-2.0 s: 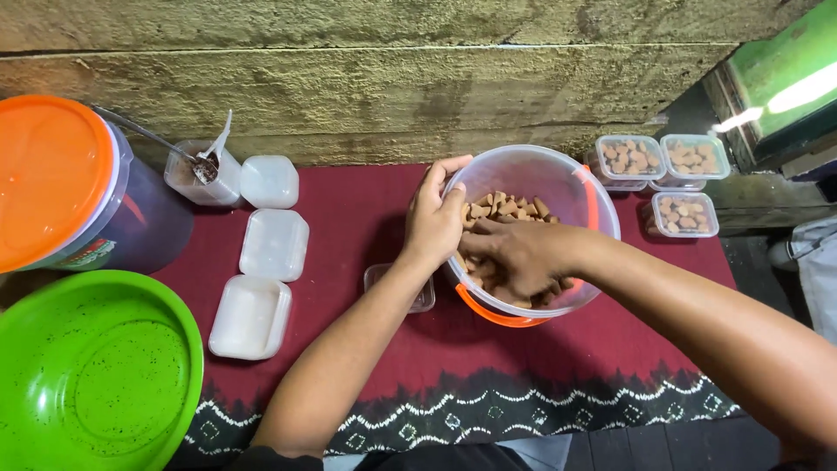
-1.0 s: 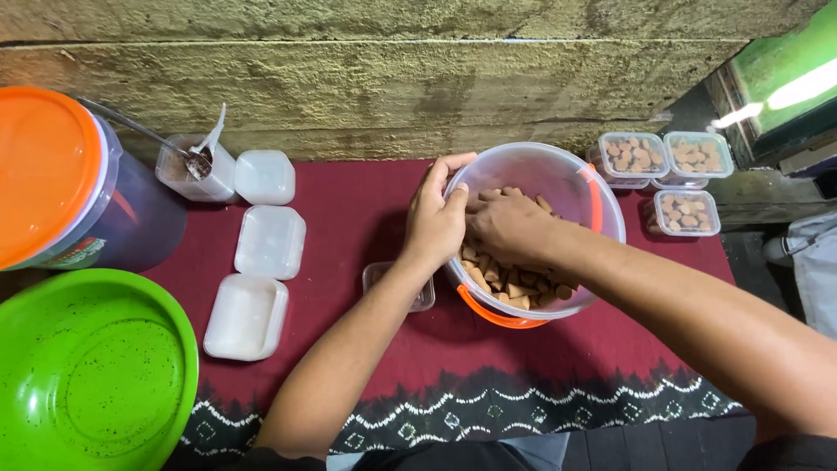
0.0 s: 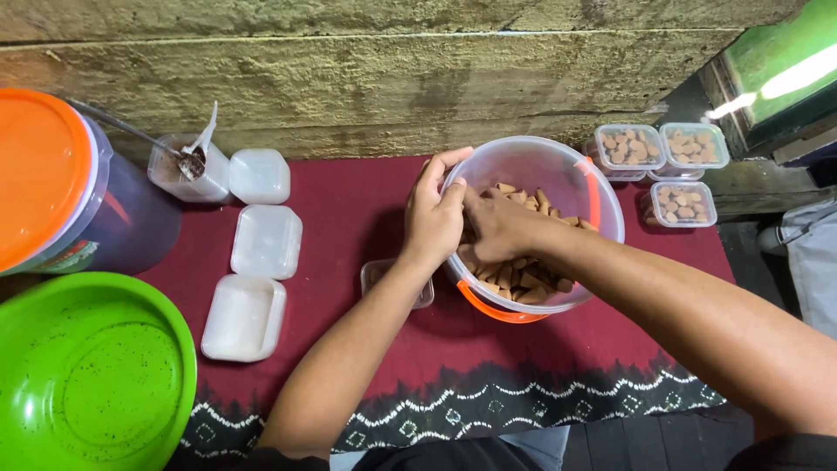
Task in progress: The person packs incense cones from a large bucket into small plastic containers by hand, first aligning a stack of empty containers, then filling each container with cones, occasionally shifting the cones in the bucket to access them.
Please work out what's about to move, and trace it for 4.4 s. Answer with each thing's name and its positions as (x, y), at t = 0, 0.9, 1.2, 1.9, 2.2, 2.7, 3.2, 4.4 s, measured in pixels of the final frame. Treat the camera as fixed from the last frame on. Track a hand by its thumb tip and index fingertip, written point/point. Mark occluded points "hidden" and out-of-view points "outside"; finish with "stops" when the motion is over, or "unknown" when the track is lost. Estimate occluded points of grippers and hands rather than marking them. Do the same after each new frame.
left hand: (459, 182)/(472, 151) (461, 173)/(475, 161) (454, 216)/(449, 178) (460, 165)/(469, 157) (452, 198)/(455, 181) (549, 225)/(550, 182) (526, 298)/(495, 286) (544, 245)/(529, 213)
right hand: (468, 256)/(471, 209) (602, 250)/(612, 194) (601, 185)/(588, 159) (606, 203)/(605, 173) (613, 187)/(594, 161) (593, 155)/(569, 157) (597, 156)/(572, 166) (598, 158)/(576, 168)

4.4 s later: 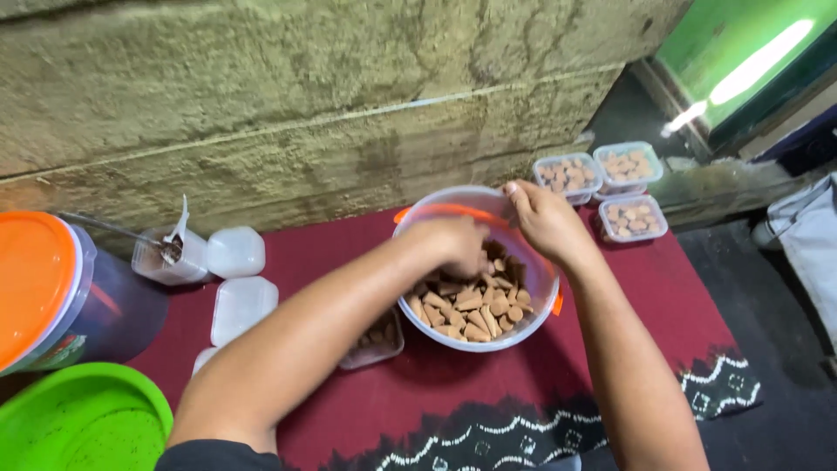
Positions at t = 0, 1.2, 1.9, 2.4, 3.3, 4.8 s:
left hand: (490, 270)/(478, 242) (521, 276)/(480, 247) (483, 255)/(478, 243) (527, 294)/(526, 269) (482, 270)/(460, 255) (426, 204)/(431, 207)
right hand: (512, 186)/(502, 197) (510, 181)/(502, 192) (508, 184)/(502, 202) (513, 183)/(504, 202) (509, 184)/(501, 204) (439, 276)/(441, 237)

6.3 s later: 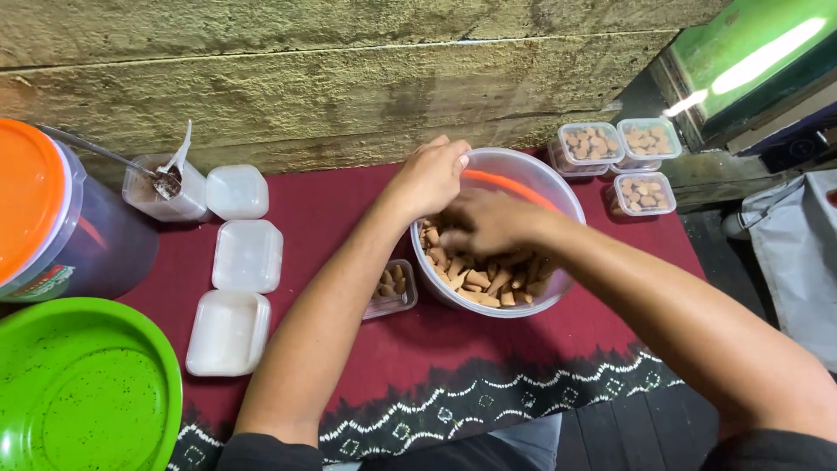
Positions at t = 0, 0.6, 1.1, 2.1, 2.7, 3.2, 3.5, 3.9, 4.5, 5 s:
clear bucket with orange handle, holding incense cones: (496, 234) (498, 230) (492, 230) (499, 231) (523, 224) (515, 227) (520, 238) (524, 230) stops
left hand: (459, 162)/(463, 166) (461, 159)/(466, 163) (457, 158)/(461, 162) (465, 156)/(478, 145) (459, 252)/(440, 198) (425, 181)/(433, 162) (478, 164)/(492, 156) (468, 157)/(481, 153) (470, 156)/(481, 158) (469, 156)/(479, 160)
right hand: (446, 243)/(448, 224) (477, 279)/(463, 266) (472, 256)/(478, 241) (579, 245)/(575, 210) (561, 155)/(537, 139) (519, 173)/(511, 173) (484, 236)/(459, 235) (485, 246)/(489, 213) (502, 231)/(517, 214) (517, 197)/(525, 194)

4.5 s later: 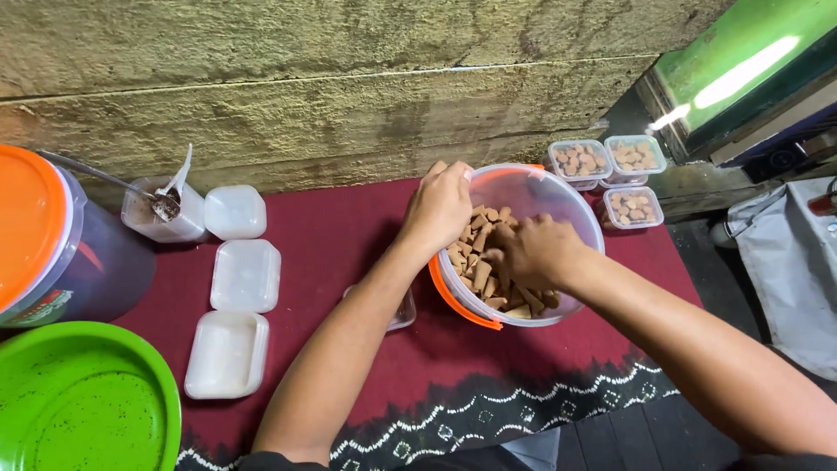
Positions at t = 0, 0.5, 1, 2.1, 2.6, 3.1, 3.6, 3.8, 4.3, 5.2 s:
left hand: (463, 180)/(473, 181) (463, 180)/(472, 183) (461, 180)/(471, 185) (463, 180)/(470, 185) (466, 182)/(473, 188) (465, 182)/(472, 187) (474, 182)/(482, 168) (498, 224)/(500, 227) (495, 230)/(482, 239) (500, 226)/(499, 208)
right hand: (496, 250)/(509, 233) (509, 217)/(516, 214) (497, 229)/(495, 210) (496, 236)/(475, 221) (487, 263)/(488, 252) (528, 247)/(529, 237) (532, 264)/(519, 252) (536, 245)/(526, 234) (552, 236)/(540, 224) (529, 239)/(529, 224)

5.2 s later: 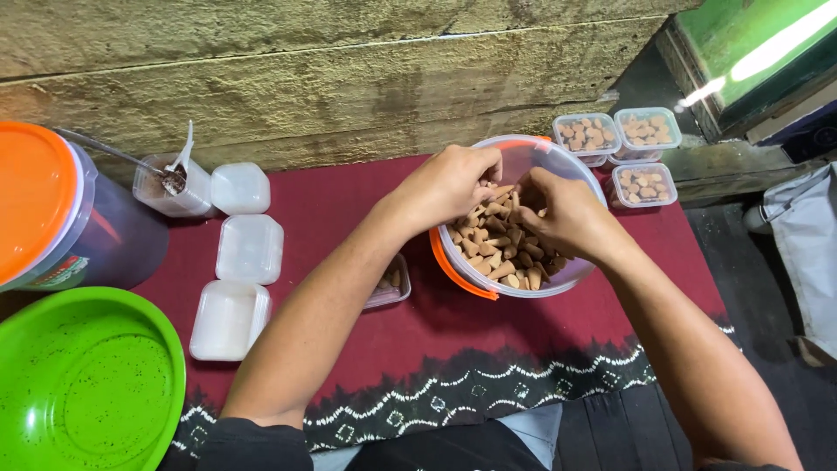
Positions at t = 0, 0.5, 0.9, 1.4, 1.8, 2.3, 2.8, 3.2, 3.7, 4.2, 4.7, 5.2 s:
tan incense cone: (501, 191) (364, 237) hidden hidden hidden (349, 298) hidden hidden hidden hidden (352, 299) (352, 299)
tan incense cone: (517, 200) (436, 248) (374, 285) (368, 289) (364, 292) stops
left hand: (490, 199)/(489, 180) (351, 238)/(353, 229) (333, 297)/(336, 295) (348, 295)/(345, 303) (348, 294)/(345, 302) (338, 292)/(332, 295) (353, 296)/(366, 294) (361, 298)/(366, 289) (361, 291)/(356, 287) (358, 293)/(358, 284) (333, 262)/(329, 268) (407, 247)/(430, 233)
right hand: (522, 213)/(524, 198) (470, 263)/(468, 245) (378, 300)/(375, 291) (364, 303)/(359, 301) (367, 300)/(362, 298) (375, 291)/(376, 302) (423, 323)/(411, 310) (428, 319)/(417, 305) (432, 321)/(420, 304) (432, 321)/(421, 305) (487, 302)/(479, 295) (528, 214)/(516, 199)

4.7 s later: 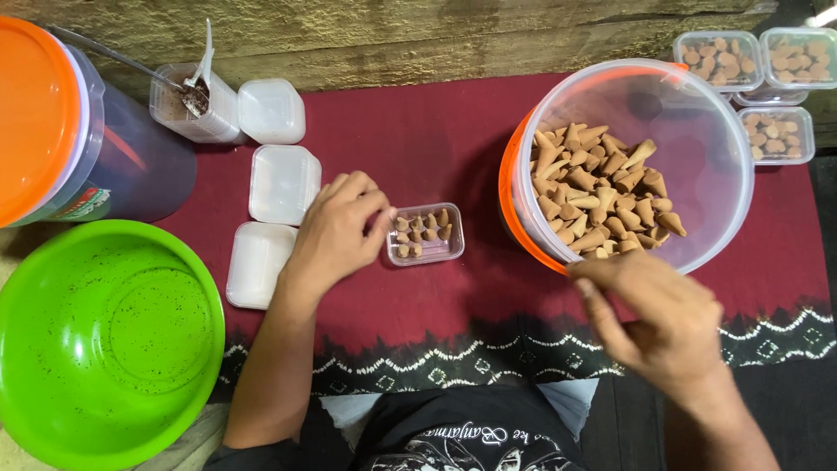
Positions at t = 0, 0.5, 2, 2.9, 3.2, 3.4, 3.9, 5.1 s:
left hand: (386, 212)/(381, 218) (495, 207)/(534, 191) (402, 249)/(410, 240) (418, 245)/(423, 238) (419, 247)/(422, 242) (411, 245)/(412, 240) (357, 233)/(352, 237) (585, 151)/(580, 155)
right hand: (586, 280)/(579, 272) (642, 168)/(626, 146) (596, 189)/(597, 177) (434, 249)/(427, 250) (432, 252)/(429, 252) (436, 248)/(429, 244) (541, 315)/(520, 298) (621, 156)/(605, 150)

